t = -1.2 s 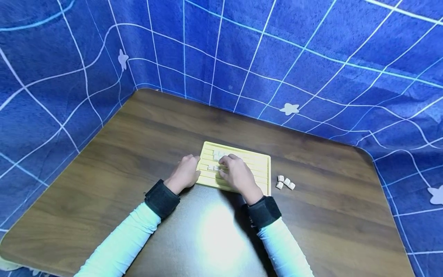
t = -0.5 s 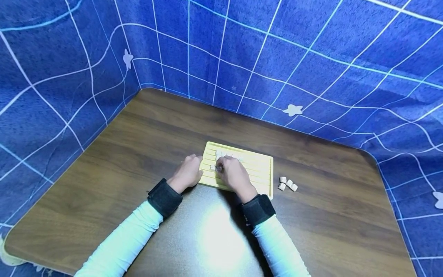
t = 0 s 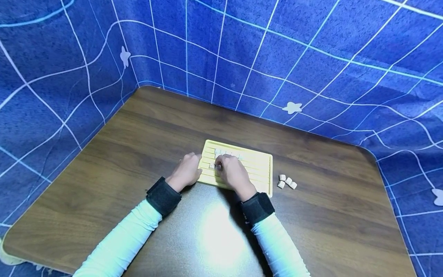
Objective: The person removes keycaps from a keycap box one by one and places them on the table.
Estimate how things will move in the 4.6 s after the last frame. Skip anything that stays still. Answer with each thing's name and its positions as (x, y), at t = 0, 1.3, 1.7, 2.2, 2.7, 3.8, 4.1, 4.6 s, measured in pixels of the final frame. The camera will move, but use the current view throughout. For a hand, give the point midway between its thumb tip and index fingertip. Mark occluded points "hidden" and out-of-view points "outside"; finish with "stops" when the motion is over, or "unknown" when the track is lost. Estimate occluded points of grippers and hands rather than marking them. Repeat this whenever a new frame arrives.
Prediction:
small white keycap: (218, 167) (244, 172) (266, 178) (287, 185) (293, 187) (291, 186) stops
right hand: (214, 167) (239, 172) (256, 176) (278, 184) (285, 187) (284, 187) (280, 183) (245, 174)

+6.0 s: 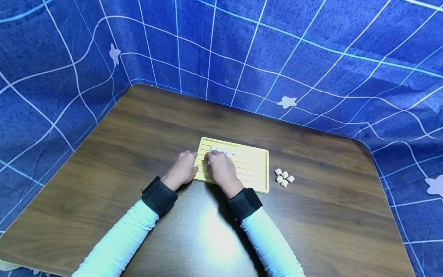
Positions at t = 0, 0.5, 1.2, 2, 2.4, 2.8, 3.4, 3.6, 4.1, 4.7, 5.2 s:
small white keycap: (208, 163) (209, 163) (218, 165) (260, 175) (275, 178) (291, 183) (294, 185) (292, 185) (292, 184) (289, 184) hidden
right hand: (205, 164) (205, 164) (214, 166) (253, 174) (266, 177) (281, 181) (287, 185) (286, 185) (285, 184) (282, 180) (266, 166)

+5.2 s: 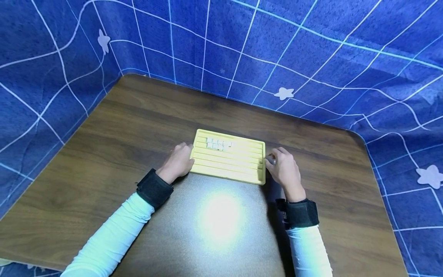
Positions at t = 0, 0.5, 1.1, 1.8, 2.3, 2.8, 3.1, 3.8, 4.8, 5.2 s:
small white keycap: (233, 145) (233, 145) (233, 144) (233, 144) (233, 144) (241, 145) (255, 146) (280, 152) (283, 158) (283, 158)
right hand: (262, 158) (240, 149) (228, 143) (228, 145) (229, 146) (236, 146) (250, 147) (276, 152) (280, 158) (280, 158)

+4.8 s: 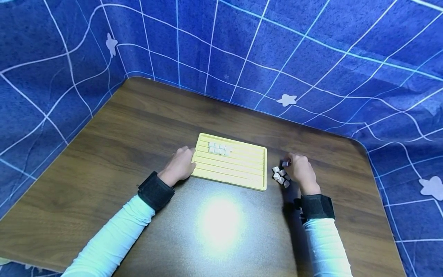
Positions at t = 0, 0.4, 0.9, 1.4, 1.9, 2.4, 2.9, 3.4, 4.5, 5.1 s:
wide white keycap: (228, 147) (228, 147) (228, 147) (228, 147) (228, 147) (229, 148) (229, 148) (231, 148) (277, 157) (292, 164)
right hand: (282, 164) (281, 164) (281, 161) (257, 150) (230, 148) (227, 149) (227, 150) (229, 149) (275, 158) (290, 165)

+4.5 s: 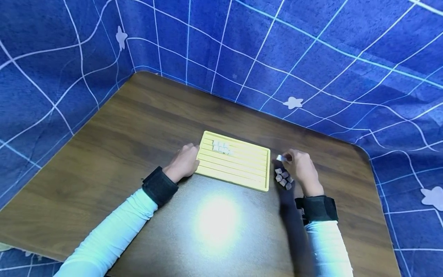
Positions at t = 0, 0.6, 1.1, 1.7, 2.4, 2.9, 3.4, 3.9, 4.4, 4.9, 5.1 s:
wide white keycap: (282, 158) (296, 166) (296, 171) (296, 171) hidden hidden (295, 172) stops
right hand: (279, 159) (294, 167) (293, 174) (294, 173) (286, 163) (254, 152) (231, 149) stops

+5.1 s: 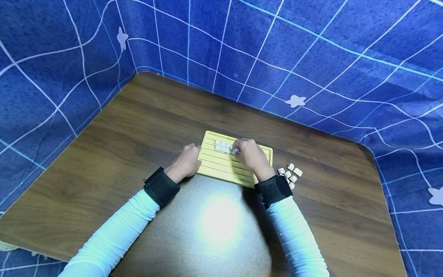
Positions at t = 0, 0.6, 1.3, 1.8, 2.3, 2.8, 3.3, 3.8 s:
small white keycap: (235, 151) (255, 151) (283, 158) (287, 161) (287, 162) stops
right hand: (230, 152) (247, 152) (272, 158) (278, 162) (279, 162) (280, 161) (266, 153) (237, 148)

